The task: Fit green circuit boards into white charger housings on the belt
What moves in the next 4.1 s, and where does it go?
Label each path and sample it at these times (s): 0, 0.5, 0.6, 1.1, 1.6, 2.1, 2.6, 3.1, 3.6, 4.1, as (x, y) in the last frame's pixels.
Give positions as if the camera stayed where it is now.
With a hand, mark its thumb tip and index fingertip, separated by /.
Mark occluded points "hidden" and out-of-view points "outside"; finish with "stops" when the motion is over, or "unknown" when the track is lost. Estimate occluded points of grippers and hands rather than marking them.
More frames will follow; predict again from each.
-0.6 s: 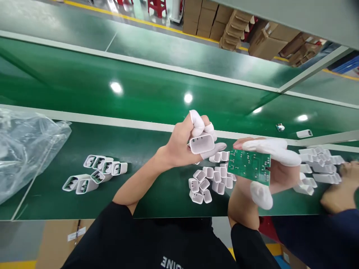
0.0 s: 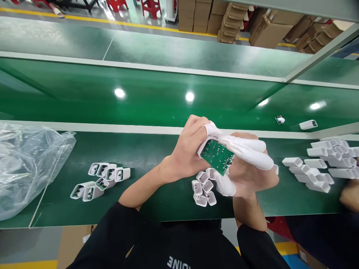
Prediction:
white charger housing: (205, 147) (205, 143) (205, 143) (206, 139) (209, 138) (212, 143) (223, 149) (218, 142) (217, 134) (171, 111)
green circuit board: (217, 156) (214, 152) (213, 151) (210, 139) (213, 134) (217, 143) hidden hidden hidden hidden
left hand: (229, 153)/(220, 143) (227, 147)/(214, 142) (226, 146)/(215, 142) (225, 143)/(210, 138) (218, 150)/(216, 130) (218, 164)/(223, 133) (222, 183)/(227, 139) (230, 159)/(219, 147) (234, 150)/(219, 140) (174, 116)/(172, 109)
right hand: (207, 167)/(223, 141) (205, 173)/(225, 143) (206, 171)/(225, 143) (207, 150)/(216, 128) (211, 147)/(216, 126) (212, 152)/(244, 139) (225, 174)/(235, 136) (238, 150)/(228, 141) (243, 135)/(222, 135) outside/(307, 118)

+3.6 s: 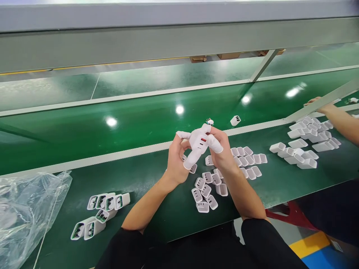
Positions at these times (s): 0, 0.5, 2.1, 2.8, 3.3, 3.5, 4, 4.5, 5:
white charger housing: (199, 140) (161, 129) (54, 186) stops
green circuit board: (210, 122) (210, 122) (210, 122) (170, 144) (186, 147) outside hidden outside outside
left hand: (205, 150)/(196, 145) (163, 133)/(159, 127) unknown
right hand: (204, 137)/(195, 141) (310, 122)/(246, 114) unknown

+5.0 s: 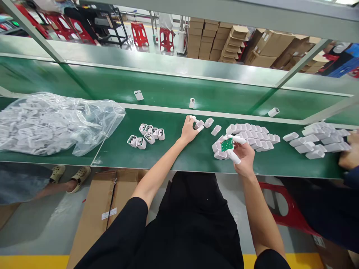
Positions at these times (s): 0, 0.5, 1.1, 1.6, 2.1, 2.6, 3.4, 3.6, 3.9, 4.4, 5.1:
green circuit board: (227, 145) (217, 142) (205, 152) (206, 151) (204, 150) (199, 140) (203, 145) hidden hidden hidden hidden
white charger housing: (199, 125) (194, 136) (194, 136) (195, 137) (196, 137) (200, 137) (203, 140) (204, 138) (204, 137) (201, 135) (203, 134)
left hand: (206, 128)/(198, 125) (194, 134)/(197, 130) (196, 133)/(198, 132) (196, 134)/(199, 134) (197, 134)/(200, 134) (199, 134)/(200, 128) (202, 152)/(201, 131) (202, 147)/(201, 131) (203, 145)/(201, 131) (198, 129)/(200, 132) (203, 138)/(200, 129)
right hand: (223, 152)/(230, 139) (210, 138)/(213, 122) (203, 146)/(204, 125) (203, 145)/(203, 126) (202, 145)/(202, 127) (200, 142)/(204, 123) (201, 143)/(208, 126) (201, 144)/(207, 126) (202, 144)/(207, 126) (202, 139)/(203, 129) (205, 135)/(206, 132)

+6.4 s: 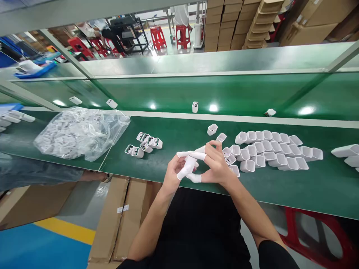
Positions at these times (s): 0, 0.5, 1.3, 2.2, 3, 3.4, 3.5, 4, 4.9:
white charger housing: (191, 164) (196, 161) (203, 157) (183, 152) (181, 148) stops
white charger housing: (212, 129) (212, 129) (212, 129) (212, 129) (212, 129) (212, 129) (212, 129) (214, 144) (215, 142)
green circuit board: (270, 113) (270, 113) (270, 113) (270, 113) (221, 104) (241, 104) (244, 117) (233, 136) (228, 140)
left hand: (192, 166)/(191, 155) (192, 177)/(193, 151) (204, 163)/(199, 158) (188, 157)/(184, 149) (181, 155)/(169, 146) (212, 136)/(209, 127) (214, 135)/(212, 129) (225, 145)/(218, 136) (227, 143)/(223, 140)
right hand: (189, 169)/(190, 157) (192, 176)/(196, 152) (204, 161)/(203, 153) (227, 113)/(224, 110) (218, 110)/(221, 107) (248, 103)/(239, 108) (251, 116)/(243, 111) (238, 131)/(232, 137) (227, 151)/(235, 137)

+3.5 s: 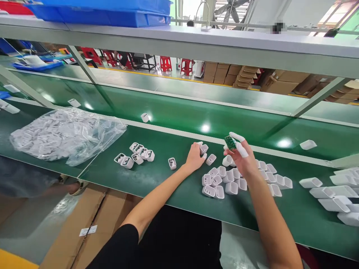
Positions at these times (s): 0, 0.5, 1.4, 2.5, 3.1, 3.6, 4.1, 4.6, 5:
white charger housing: (204, 149) (204, 162) (205, 159) (208, 160) (208, 159) (209, 160) (213, 159) (221, 161) (219, 160)
green circuit board: (230, 143) (220, 155) (214, 157) (217, 165) (217, 165) (218, 162) (215, 151) hidden hidden
left hand: (205, 154)/(204, 148) (214, 165)/(209, 155) (216, 163)/(213, 160) (209, 167)/(213, 163) (210, 166)/(214, 163) (211, 167)/(215, 162) (215, 162)/(214, 157) (221, 173)/(216, 166) (222, 171)/(213, 166)
right hand: (236, 143)/(231, 137) (226, 154)/(220, 158) (215, 171)/(223, 158) (213, 179)/(223, 162) (213, 179)/(221, 162) (213, 175)/(221, 159) (209, 168)/(216, 156) (227, 165)/(220, 162) (223, 159)/(216, 162)

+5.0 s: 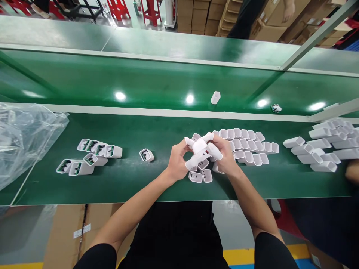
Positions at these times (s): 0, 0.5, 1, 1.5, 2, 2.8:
white charger housing: (201, 149) (207, 146) (165, 92) (152, 91) (138, 91) (138, 91)
white charger housing: (215, 97) (215, 97) (215, 97) (215, 97) (210, 82) outside
green circuit board: (276, 108) (276, 108) (276, 108) (276, 108) (249, 106) outside
left hand: (206, 159)/(196, 152) (206, 160)/(198, 140) (165, 99)/(164, 92) (173, 93)/(167, 87) (193, 96)/(189, 95) (196, 227)/(183, 201)
right hand: (206, 145)/(199, 146) (208, 148)/(204, 136) (209, 141)/(206, 128) (216, 137)/(214, 126) (245, 108)/(251, 105) (202, 233)/(193, 203)

